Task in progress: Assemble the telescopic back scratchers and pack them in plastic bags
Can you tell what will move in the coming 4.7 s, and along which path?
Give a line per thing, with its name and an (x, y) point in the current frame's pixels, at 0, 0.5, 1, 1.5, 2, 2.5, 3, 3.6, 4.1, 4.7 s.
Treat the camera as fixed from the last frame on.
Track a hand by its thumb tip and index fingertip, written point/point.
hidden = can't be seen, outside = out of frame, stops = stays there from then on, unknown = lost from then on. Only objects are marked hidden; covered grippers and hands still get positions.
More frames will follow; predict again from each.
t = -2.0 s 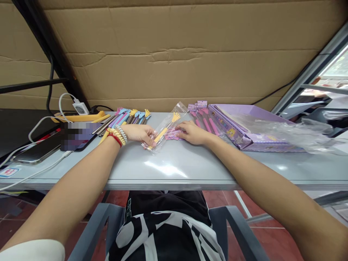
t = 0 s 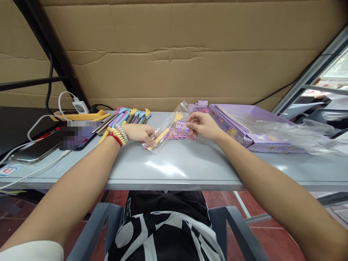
yellow back scratcher in clear bag: (167, 128) (170, 129) (171, 130) stops
purple paper label: (183, 127) (193, 110) (193, 108) (194, 108) (199, 108) (204, 106) (206, 106) (203, 108) (202, 109) (200, 109)
right hand: (185, 125)/(187, 123) (197, 115)/(199, 117) (196, 116)/(197, 120) (200, 113)/(202, 116) (202, 110)/(208, 112) (206, 109)/(212, 105) (206, 109)/(215, 104) (204, 111)/(214, 105) (205, 107)/(205, 108) (203, 114)/(205, 108)

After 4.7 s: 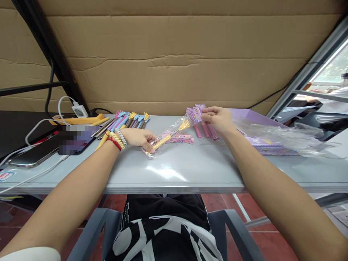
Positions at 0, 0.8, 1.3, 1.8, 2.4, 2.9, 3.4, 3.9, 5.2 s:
yellow back scratcher in clear bag: (172, 133) (172, 134) (172, 134) (172, 134) (172, 128) (161, 107) (166, 108) (163, 113) (205, 119)
purple paper label: (197, 113) (197, 115) (196, 116) (196, 115) (195, 104) (156, 72) (158, 76) (149, 86) (199, 106)
left hand: (156, 157)/(153, 150) (157, 156)/(153, 151) (156, 157)/(153, 151) (156, 156)/(153, 151) (157, 154)/(154, 148) (173, 136)/(167, 133) (178, 135)/(175, 139) (178, 134)/(179, 140) (169, 144)/(168, 143)
right hand: (200, 118)/(202, 113) (200, 115)/(201, 113) (200, 118)/(200, 113) (195, 118)/(196, 116) (198, 113)/(207, 105) (170, 147)/(170, 143) (169, 142)/(182, 144) (169, 143)/(182, 144) (206, 131)/(211, 133)

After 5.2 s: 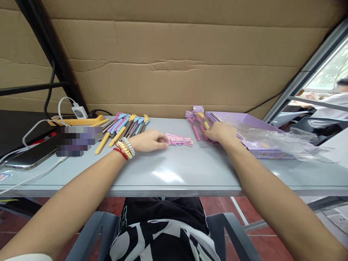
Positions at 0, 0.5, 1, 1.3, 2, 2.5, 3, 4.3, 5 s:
metal telescopic rod with yellow claw: (142, 125) (142, 125) (142, 125) (142, 125) (142, 125) (145, 125) (169, 120) (186, 128) (177, 123)
left hand: (169, 146)/(168, 145) (168, 147)/(166, 146) (167, 147)/(167, 146) (147, 122)/(147, 123) (143, 131)/(138, 133) (143, 131)/(138, 131) (163, 128)/(159, 128) (168, 142)/(162, 143) (155, 120)/(152, 129)
right hand: (205, 134)/(210, 136) (209, 136)/(214, 135) (204, 126)/(207, 122) (190, 133)/(189, 134) (189, 138)/(189, 140) (188, 139)/(188, 141) (184, 137)/(182, 131) (187, 127)/(192, 129) (186, 131)/(189, 124)

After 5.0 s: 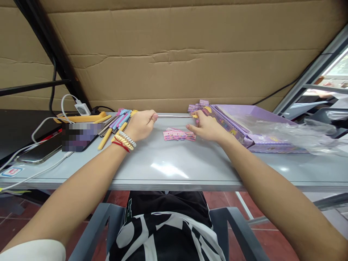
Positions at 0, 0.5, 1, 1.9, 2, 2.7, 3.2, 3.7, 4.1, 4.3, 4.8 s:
metal telescopic rod with yellow claw: (177, 117) (178, 119) (178, 120) (182, 123) (182, 123) (180, 124) (178, 126) (179, 120) (175, 123) (175, 125) (177, 130)
left hand: (156, 114)/(153, 124) (160, 117)/(157, 124) (162, 123)/(161, 125) (169, 133)/(159, 138) (168, 132)/(160, 137) (167, 137)/(160, 139) (168, 137)/(159, 140) (163, 124)/(156, 132) (159, 121)/(158, 126) (166, 122)/(160, 128) (176, 129)/(170, 133)
right hand: (188, 125)/(192, 118) (191, 121)/(194, 121) (191, 120)/(194, 120) (187, 127)/(187, 124) (187, 128)/(187, 123) (187, 130)/(185, 125) (186, 131)/(185, 125) (189, 119)/(194, 120) (183, 124)/(190, 127) (181, 126)/(184, 130) (178, 128)/(186, 132)

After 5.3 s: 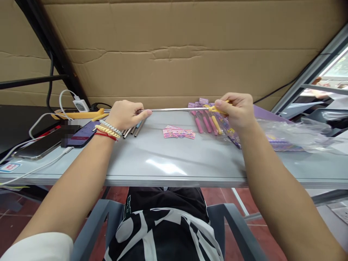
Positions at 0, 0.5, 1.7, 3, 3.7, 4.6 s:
metal telescopic rod with yellow claw: (178, 109) (174, 104) (167, 115) (174, 126) (174, 130) (175, 132)
left hand: (148, 111)/(138, 117) (120, 95)/(120, 109) (158, 107)/(150, 118) (174, 129)/(160, 131) (169, 133)/(165, 135) (169, 135)/(165, 137)
right hand: (213, 102)/(220, 109) (239, 97)/(246, 105) (189, 107)/(204, 119) (180, 126)/(191, 130) (181, 133)/(189, 135) (185, 139)/(190, 137)

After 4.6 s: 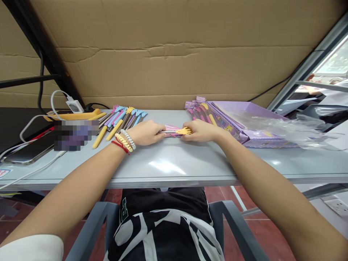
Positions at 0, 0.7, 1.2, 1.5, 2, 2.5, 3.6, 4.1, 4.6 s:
metal telescopic rod with yellow claw: (172, 132) (172, 126) (169, 128) (169, 129) (169, 131) (170, 132) (154, 101) (175, 117) (180, 119)
empty clear plastic bag: hidden hidden hidden hidden hidden hidden (171, 121) (171, 113) (171, 113)
left hand: (167, 135)/(163, 136) (164, 128)/(160, 132) (162, 130)/(157, 133) (162, 131)/(158, 133) (162, 132)/(158, 134) (163, 133)/(159, 135) (150, 108)/(148, 112) (166, 124)/(169, 120) (170, 128)/(171, 121)
right hand: (183, 139)/(188, 136) (187, 133)/(191, 130) (212, 114)/(210, 114) (236, 113)/(236, 112) (250, 122)/(245, 119) (263, 111)/(255, 102) (174, 139)/(168, 135) (174, 132)/(169, 115) (186, 118)/(186, 118)

